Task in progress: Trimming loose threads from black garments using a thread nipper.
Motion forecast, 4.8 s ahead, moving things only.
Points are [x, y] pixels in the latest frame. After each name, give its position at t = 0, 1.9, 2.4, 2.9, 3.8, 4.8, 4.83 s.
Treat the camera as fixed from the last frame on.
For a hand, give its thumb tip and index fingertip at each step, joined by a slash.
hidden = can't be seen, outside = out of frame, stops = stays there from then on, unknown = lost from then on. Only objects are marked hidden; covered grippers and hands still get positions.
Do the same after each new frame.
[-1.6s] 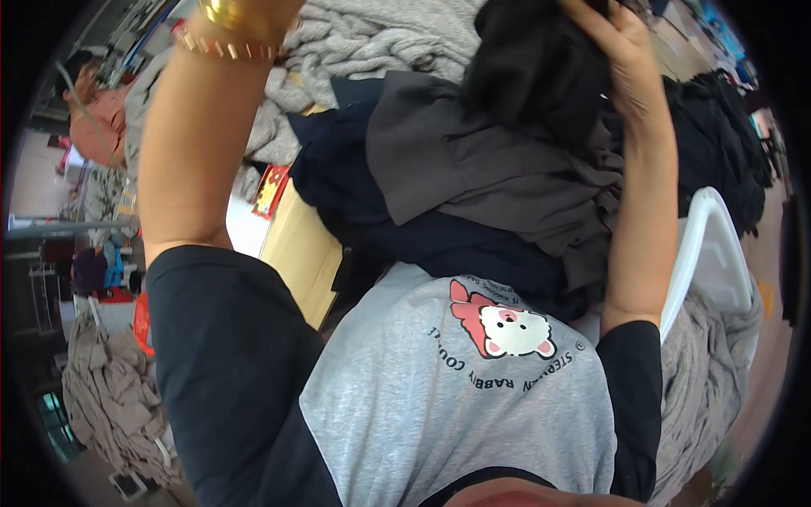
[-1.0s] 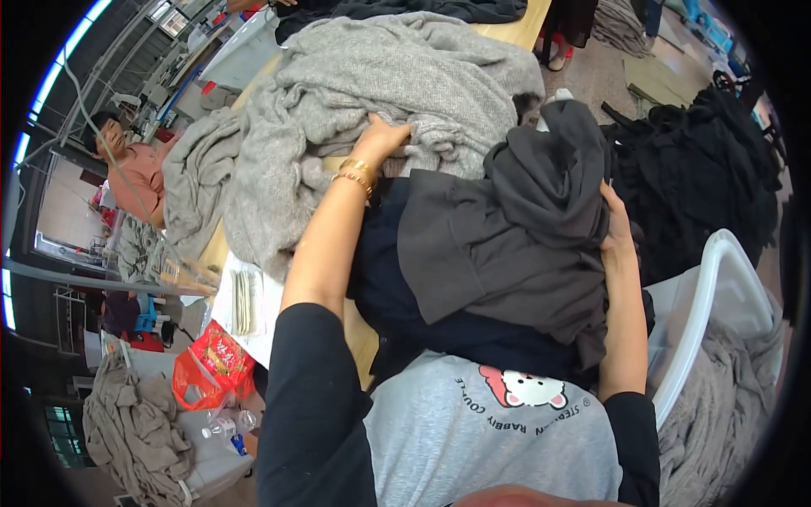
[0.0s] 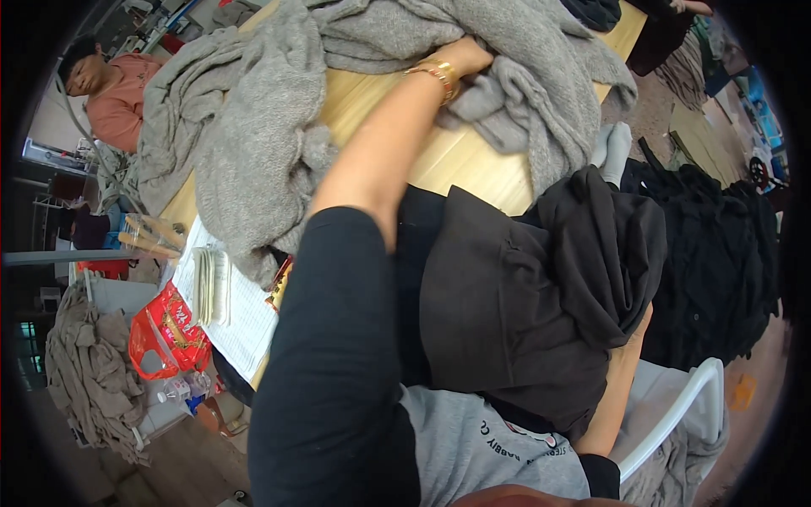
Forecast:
dark grey garment: [606, 247] [724, 276] [470, 183] [343, 164] [313, 178] stops
dark grey garment: [507, 311] [507, 311] [507, 311] [507, 311] [539, 294] [566, 332] [565, 331]
light grey knit garments: [405, 44] [434, 57] stops

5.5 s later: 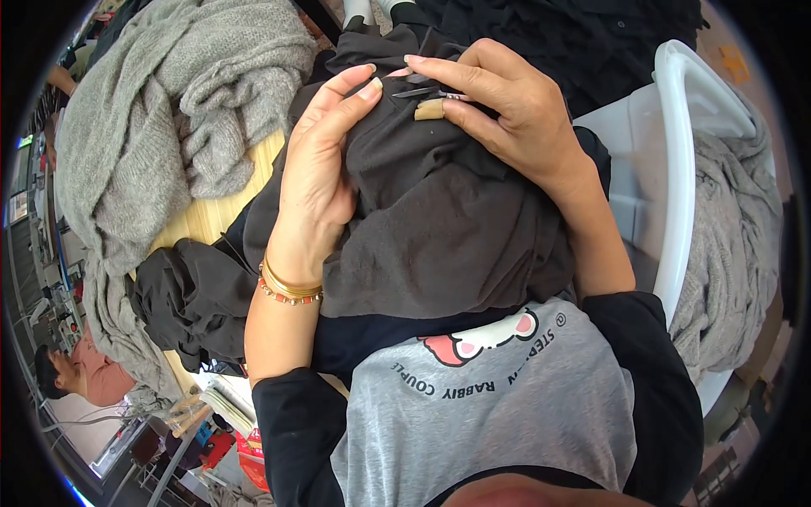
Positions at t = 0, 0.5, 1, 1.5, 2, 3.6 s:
thread nipper: [428, 90] [459, 76] [520, 16] [437, 89] [441, 97] [420, 104]
left hand: [367, 88]/[371, 70] [373, 82]/[377, 63] [365, 94]/[402, 82] [378, 109]/[376, 60] [377, 116]/[377, 56] [367, 115]/[393, 111]
right hand: [452, 101]/[415, 61] [441, 98]/[417, 49] [482, 33]/[480, 32] [457, 103]/[417, 70] [456, 107]/[417, 81] [445, 112]/[404, 85]

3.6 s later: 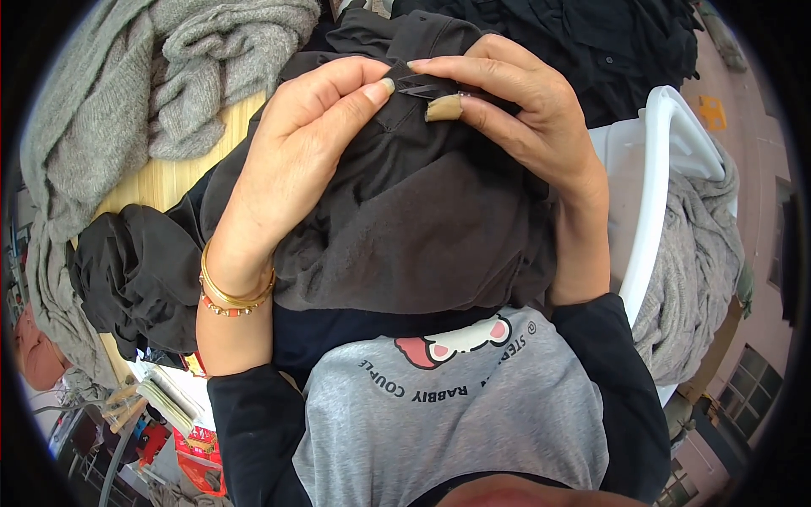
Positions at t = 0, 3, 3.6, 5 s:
dark grey garment: [412, 196] [673, 206] hidden [459, 77]
left hand: [389, 85]/[411, 89] outside [564, 93]/[602, 65] unknown

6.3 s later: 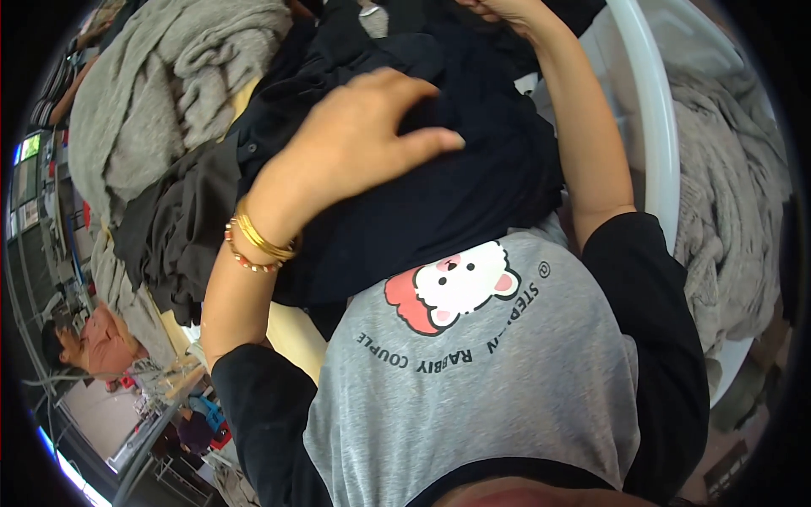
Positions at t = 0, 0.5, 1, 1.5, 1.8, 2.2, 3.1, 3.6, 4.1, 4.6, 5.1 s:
dark grey garment: [177, 226] [177, 226] [177, 226] [177, 226] [177, 226] [161, 259] [179, 238] stops
navy cardigan: [424, 196] [423, 145] [300, 153] [312, 130] [329, 97] [317, 155] [316, 8] [215, 4] [218, 79] [367, 79] [361, 73]
thread nipper: hidden hidden hidden hidden hidden outside hidden hidden hidden outside [398, 11]
left hand: [450, 143]/[427, 88] [418, 24]/[418, 23] outside [227, 194]/[237, 160] [246, 212]/[230, 170] [189, 173]/[186, 159] [258, 141]/[130, 98] [101, 210]/[57, 159] [75, 231]/[67, 164] outside/[334, 7] outside
right hand: outside outside [339, 123]/[288, 71] unknown

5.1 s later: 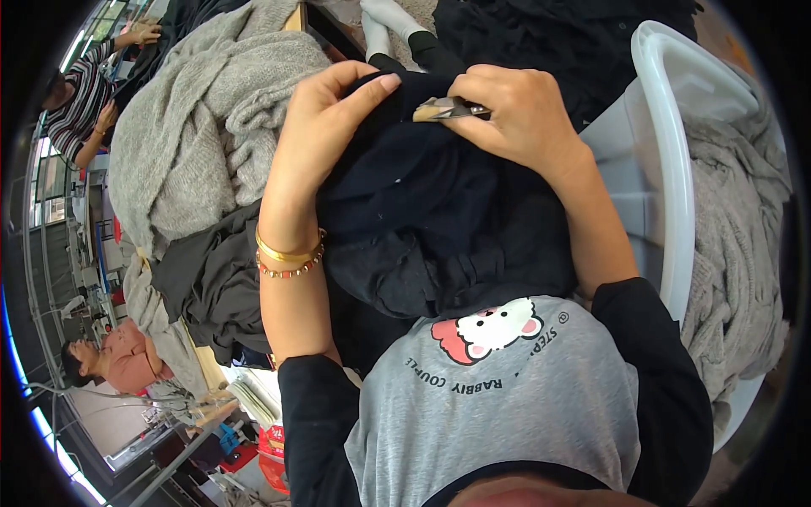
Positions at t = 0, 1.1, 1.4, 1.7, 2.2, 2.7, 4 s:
navy cardigan: [418, 165] [413, 168] [415, 169] [414, 170] [414, 173] [423, 154] [432, 153]
thread nipper: [456, 109] [433, 90] [435, 92] [439, 98] [471, 92] [513, 69] [518, 35]
left hand: [392, 79]/[391, 88] [368, 71]/[399, 81] [370, 78]/[401, 83] [371, 84]/[401, 86] [381, 80]/[410, 87] [355, 123]/[377, 105] [370, 122]/[379, 103]
right hand: [455, 110]/[467, 99] [444, 103]/[409, 64] [444, 111]/[416, 73] [445, 113]/[413, 76] [431, 138]/[421, 96] [481, 80]/[477, 64] [466, 64]/[460, 50]

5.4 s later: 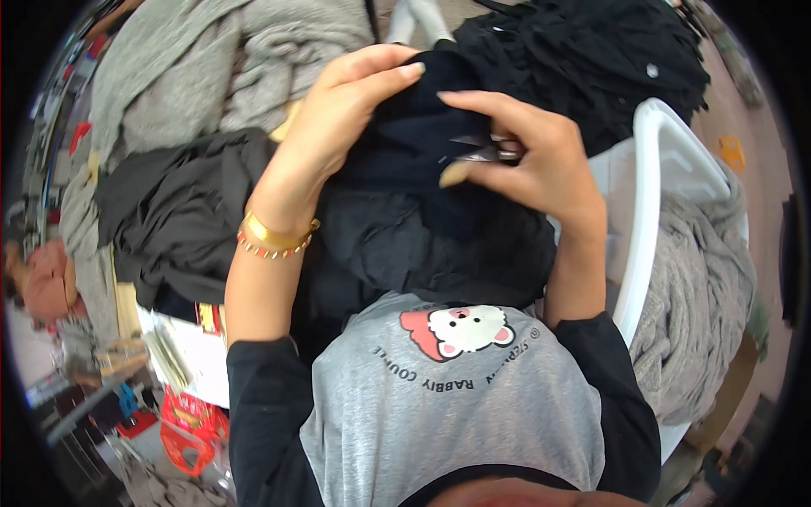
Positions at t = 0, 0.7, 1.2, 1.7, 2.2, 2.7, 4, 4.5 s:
navy cardigan: [418, 133] [177, 130] [81, 158] [178, 174] stops
black buttoned garment: [424, 247] [424, 247] [424, 247] [441, 219] [481, 209] [388, 219] [520, 195] [495, 162]
thread nipper: [488, 150] [723, 73] [599, 71] [495, 93] [449, 107] hidden hidden hidden
right hand: [478, 158]/[467, 102] [706, 26]/[685, 5] [589, 46]/[576, 37] [476, 90]/[469, 102] [434, 126]/[396, 72] [444, 129]/[442, 128] [676, 10]/[649, 11] [695, 181]/[615, 202]

